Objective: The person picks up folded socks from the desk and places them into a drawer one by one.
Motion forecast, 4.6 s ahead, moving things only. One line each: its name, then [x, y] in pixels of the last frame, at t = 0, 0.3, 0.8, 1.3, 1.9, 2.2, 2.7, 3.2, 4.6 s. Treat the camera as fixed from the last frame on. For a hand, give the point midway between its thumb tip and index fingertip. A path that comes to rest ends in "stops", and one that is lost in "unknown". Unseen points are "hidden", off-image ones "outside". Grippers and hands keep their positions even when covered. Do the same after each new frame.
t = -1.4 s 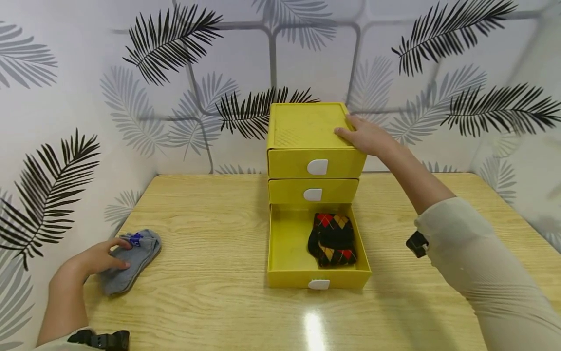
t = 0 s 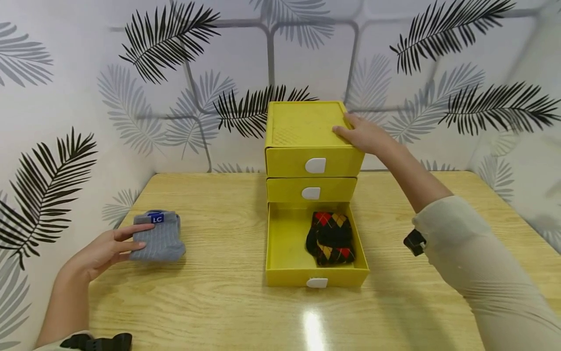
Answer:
folded gray socks with blue label: [159, 238] [176, 232] [206, 230] [235, 235] [272, 232] [287, 233] [296, 238] [299, 241] [289, 234]
left hand: [164, 229] [179, 223] [207, 223] [233, 225] [266, 218] [278, 218] [291, 225] [293, 229] [315, 251]

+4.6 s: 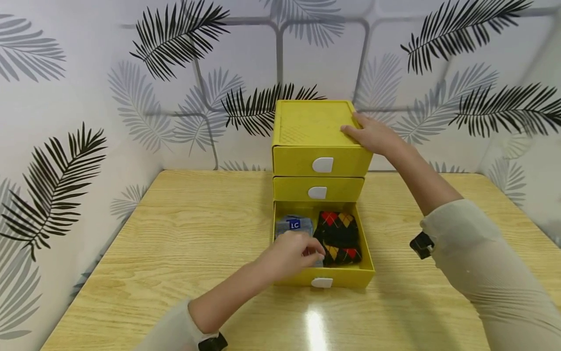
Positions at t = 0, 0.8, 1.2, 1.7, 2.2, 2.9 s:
yellow drawer with white handle: [322, 251] [322, 251] [321, 245] [316, 228] [315, 218] [314, 209]
left hand: [320, 250] [334, 274] [330, 264] [325, 239] [324, 224] [322, 210]

